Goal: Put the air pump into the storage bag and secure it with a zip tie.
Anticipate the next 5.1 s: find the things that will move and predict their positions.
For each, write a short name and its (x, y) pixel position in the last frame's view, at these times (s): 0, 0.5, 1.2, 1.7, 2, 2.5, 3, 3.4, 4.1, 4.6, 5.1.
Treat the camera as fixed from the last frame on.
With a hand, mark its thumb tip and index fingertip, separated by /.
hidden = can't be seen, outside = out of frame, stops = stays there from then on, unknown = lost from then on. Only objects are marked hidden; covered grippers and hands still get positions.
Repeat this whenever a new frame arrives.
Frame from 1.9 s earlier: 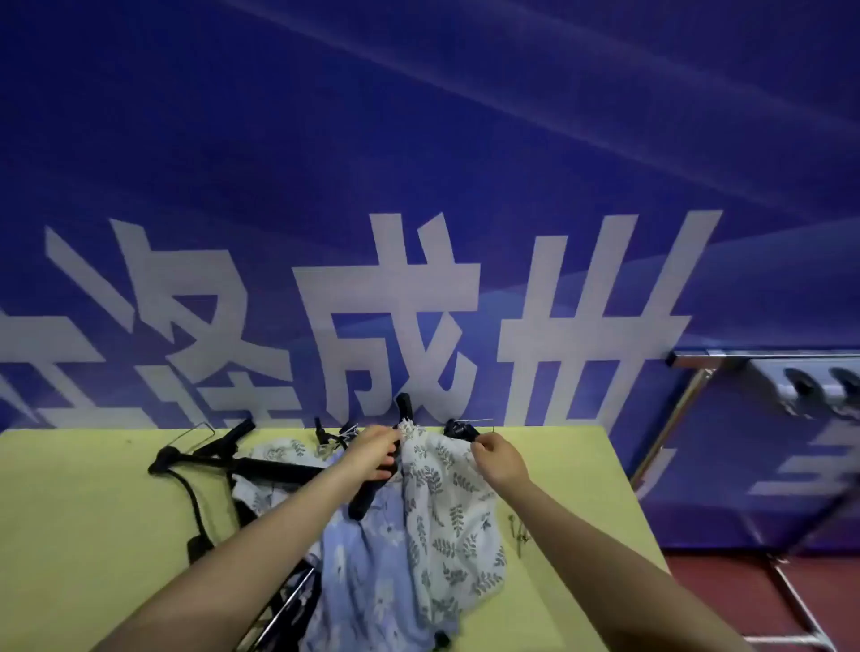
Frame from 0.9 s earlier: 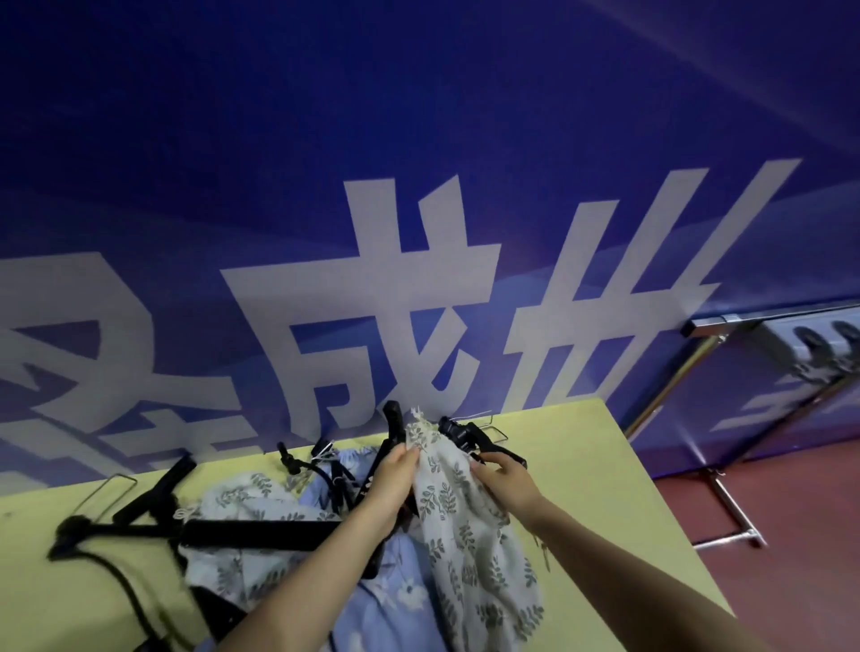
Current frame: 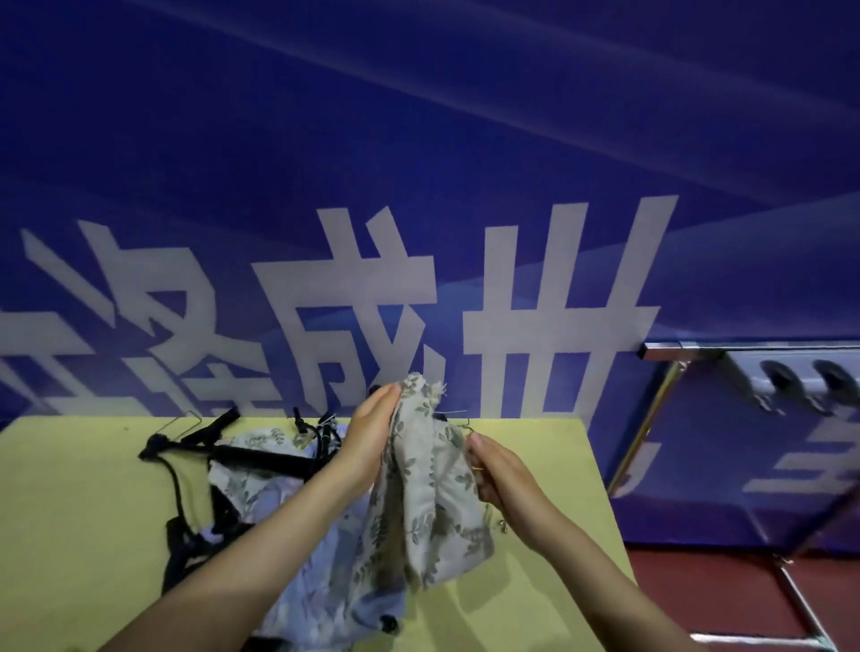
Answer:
white leaf-print drawstring bag: (433, 491) (445, 533) (456, 507) (437, 494) (431, 528) (450, 523) (423, 573) (428, 604) (438, 607) (443, 609) (436, 600)
left hand: (399, 384)/(417, 382) (407, 427)/(414, 445) (439, 458)/(444, 474) (374, 472)/(396, 466) (389, 494)/(416, 486) (429, 510)/(433, 526) (408, 506)/(423, 516) (397, 527)/(415, 538) (404, 509)/(420, 524) (407, 508)/(420, 517) (416, 508)/(426, 529)
right hand: (459, 435)/(449, 463) (471, 469)/(443, 466) (484, 462)/(460, 465) (518, 506)/(527, 529) (527, 516)/(514, 505) (525, 520)/(483, 495) (476, 584)/(487, 590) (532, 549)/(537, 565) (499, 523)/(517, 521) (509, 524)/(519, 525) (492, 525)/(493, 543)

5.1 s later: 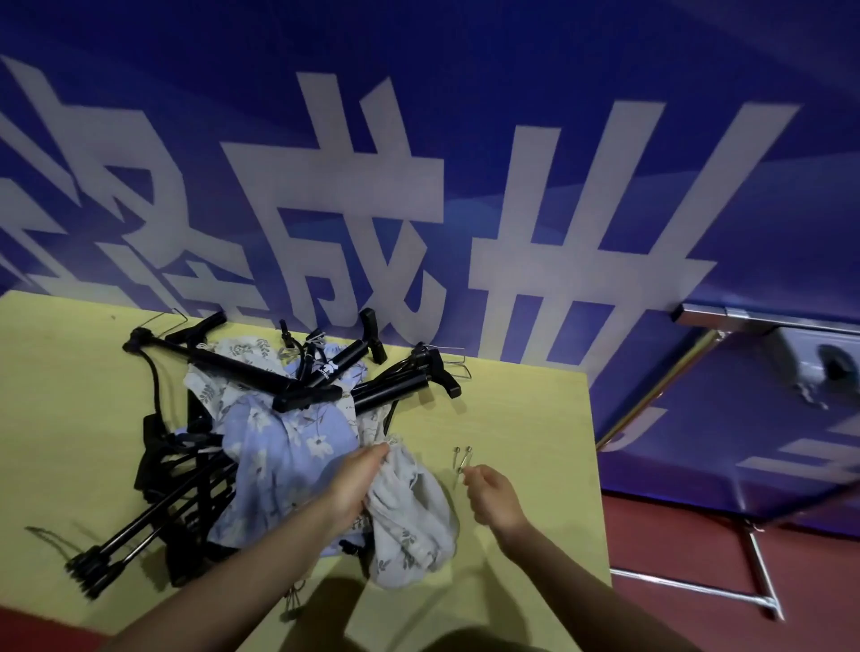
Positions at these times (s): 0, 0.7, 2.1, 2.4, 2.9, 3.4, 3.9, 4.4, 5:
white leaf-print drawstring bag: (407, 518) (376, 489) (463, 530) (462, 569) (462, 562) stops
black T-handle air pump with hose: (231, 367) (231, 367) (231, 367) (231, 367) (231, 367) (225, 367) (238, 349) (237, 350) (306, 361)
blue floral drawstring bag: (285, 457) (285, 457) (285, 457) (285, 457) (285, 457) (302, 480) (299, 474) stops
left hand: (389, 443)/(398, 464) (360, 432)/(390, 441) (410, 488)/(436, 497) (412, 530)/(419, 537) (279, 434)/(287, 431) (218, 401)/(228, 405) (218, 337)/(229, 353) (215, 331)/(233, 348) (256, 343)/(274, 356)
right hand: (468, 470)/(465, 488) (392, 532)/(390, 543) (524, 507)/(550, 539) (512, 561)/(515, 560) (403, 468)/(396, 474) (299, 413)/(309, 374) (315, 349)/(310, 364) (314, 348)/(315, 373) (413, 409)/(387, 418)

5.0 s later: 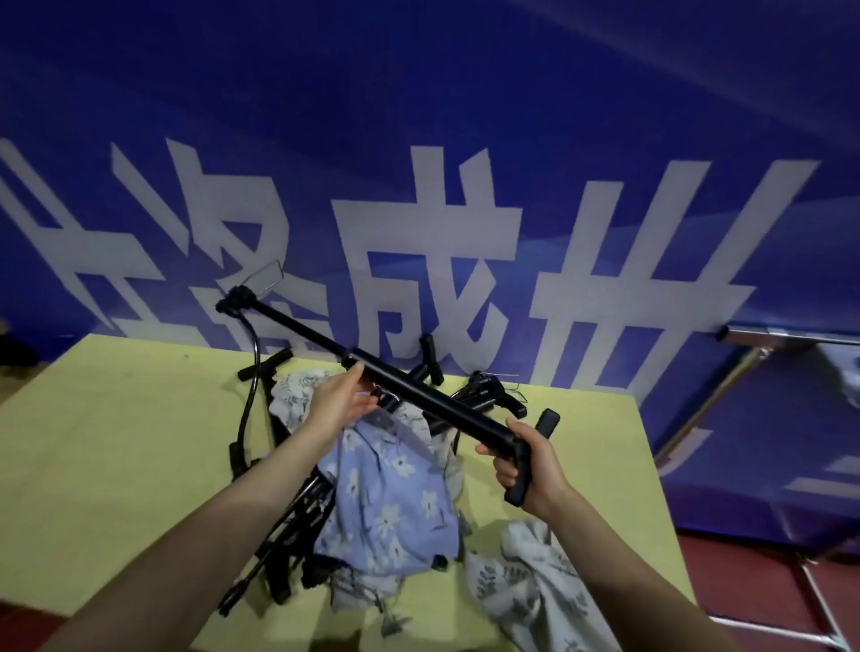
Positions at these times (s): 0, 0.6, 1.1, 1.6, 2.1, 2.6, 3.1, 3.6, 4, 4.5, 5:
black T-handle air pump with hose: (396, 383) (465, 402) (464, 424) (467, 428) (470, 408) (480, 401) (480, 408) (417, 362) (389, 288) (350, 284) (407, 352)
left hand: (360, 366)/(370, 379) (323, 343)/(327, 343) (286, 360)/(257, 358) (275, 359)/(269, 357) (306, 318)/(300, 306) (351, 311)/(356, 305) (373, 343)/(361, 327) (393, 317)/(403, 330) (373, 247)/(388, 261) (342, 240)/(337, 252) (381, 297)/(382, 315)
right hand: (504, 421)/(479, 431) (590, 433)/(564, 444) (608, 452)/(582, 469) (608, 456)/(583, 469) (597, 464)/(566, 470) (579, 455)/(552, 464) (565, 444)/(541, 453) (552, 398)/(495, 408) (438, 410)/(422, 394) (477, 353)/(467, 369) (518, 400)/(539, 419)

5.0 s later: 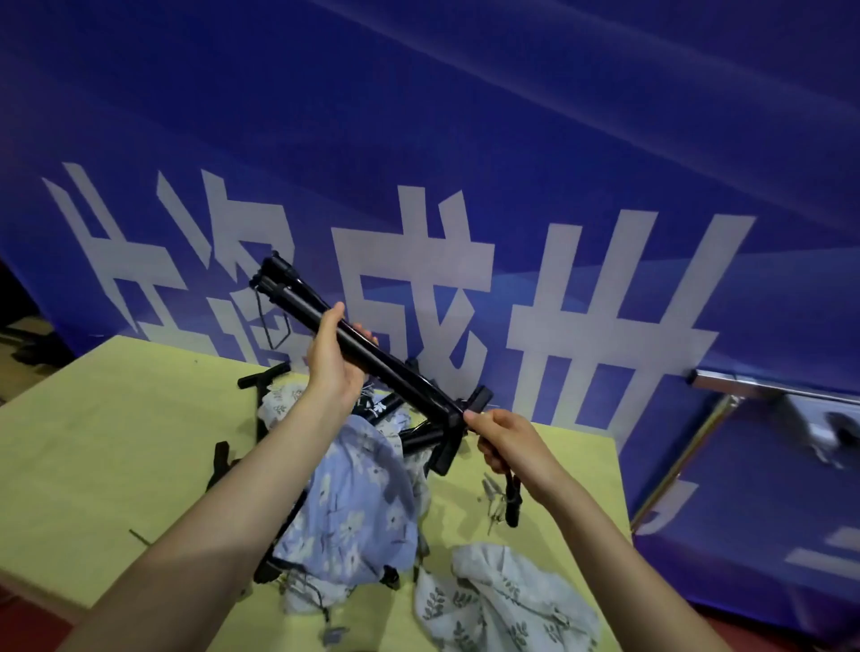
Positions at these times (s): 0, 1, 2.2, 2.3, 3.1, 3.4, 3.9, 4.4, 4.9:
white leaf-print drawstring bag: (501, 602) (501, 602) (501, 602) (501, 602) (501, 602) (501, 602) (501, 602) (501, 602) (561, 600)
black T-handle air pump with hose: (365, 356) (395, 381) (436, 410) (440, 414) (514, 401) (531, 424) (544, 484) (608, 559) (601, 569)
left hand: (348, 306)/(348, 322) (377, 328)/(383, 350) (414, 354)/(427, 366) (415, 356)/(431, 371) (482, 357)/(500, 365) (439, 369)/(442, 374) (474, 365)/(496, 380) (505, 464)/(493, 493) (484, 540)/(479, 550)
right hand: (463, 411)/(482, 431) (490, 453)/(499, 484) (520, 480)/(555, 527) (526, 486)/(562, 532) (523, 426)/(531, 405) (541, 437)/(538, 425) (513, 431)/(507, 449) (555, 522)/(558, 515) (550, 537)/(552, 537)

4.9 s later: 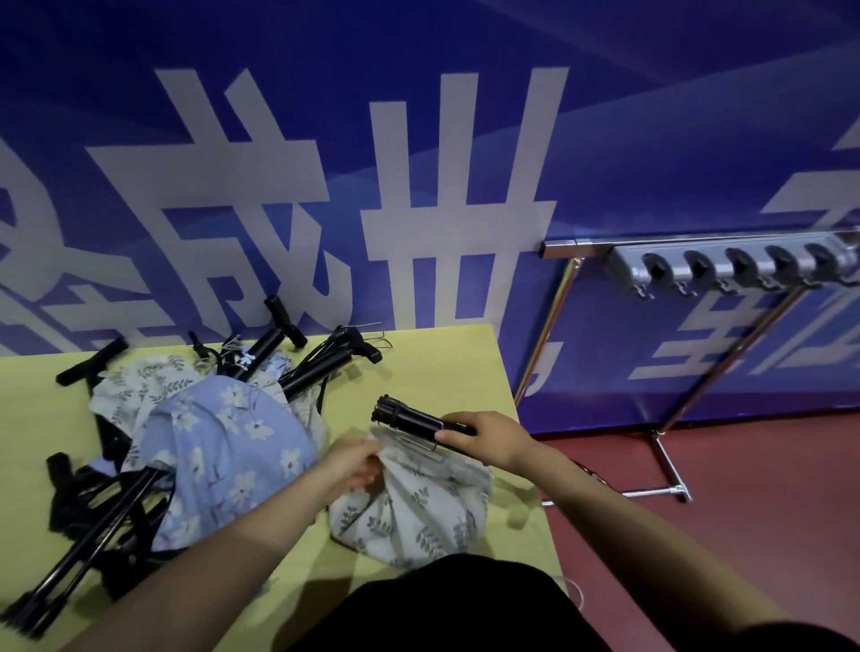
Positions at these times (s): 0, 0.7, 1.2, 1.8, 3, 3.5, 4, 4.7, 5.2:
white leaf-print drawstring bag: (411, 501) (370, 454) (330, 451) (317, 435) (335, 507) (302, 460) (306, 415) (315, 427) (314, 446)
black T-handle air pump with hose: (484, 441) (479, 420) (449, 431) (428, 440) (393, 407) (361, 372) (341, 374) (336, 384) (321, 384)
left hand: (382, 453)/(380, 462) (375, 358)/(384, 367) (362, 350)/(368, 361) (335, 349)/(348, 357) (361, 405)/(334, 431) (333, 367)/(344, 366) (317, 308)/(332, 308) (308, 307)/(318, 319) (270, 313)/(289, 319)
right hand: (436, 431)/(441, 429) (439, 418)/(432, 399) (390, 433)/(384, 405) (382, 449)/(363, 409) (514, 309)/(494, 338) (483, 297)/(454, 293) (393, 341)/(378, 341) (413, 315)/(379, 344) (373, 358)/(347, 365)

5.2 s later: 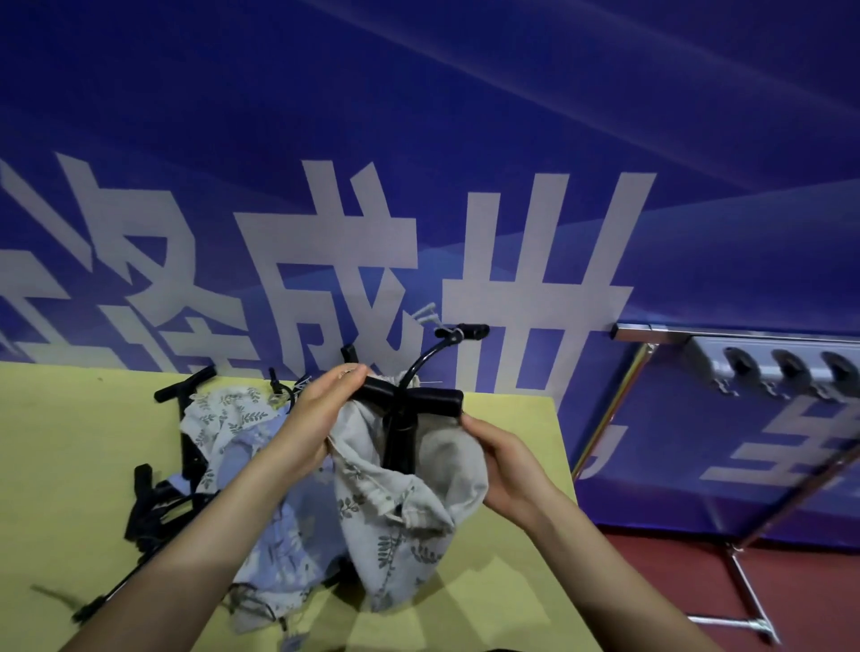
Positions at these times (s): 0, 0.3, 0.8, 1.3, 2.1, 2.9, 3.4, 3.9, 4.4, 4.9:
white leaf-print drawstring bag: (400, 504) (416, 507) (428, 521) (434, 504) (408, 503) (385, 499) (397, 538) (388, 518) (370, 514) (335, 505)
black T-handle air pump with hose: (400, 441) (418, 452) (431, 470) (446, 446) (425, 450) (373, 453) (385, 495) (340, 467) (333, 451) (322, 443)
left hand: (364, 369)/(380, 375) (376, 391)/(376, 395) (397, 416)/(407, 408) (419, 491)/(415, 529) (347, 434)/(355, 443) (351, 419)/(350, 402) (375, 461)/(369, 461) (310, 439)/(314, 439) (311, 429)/(312, 427) (302, 416)/(303, 418)
right hand: (451, 423)/(425, 425) (459, 419)/(430, 422) (459, 410)/(442, 420) (477, 398)/(463, 406) (463, 418)/(446, 423) (407, 413)/(393, 412) (425, 431)/(417, 444) (457, 437)/(481, 464) (441, 379)/(439, 403) (375, 413)/(367, 403)

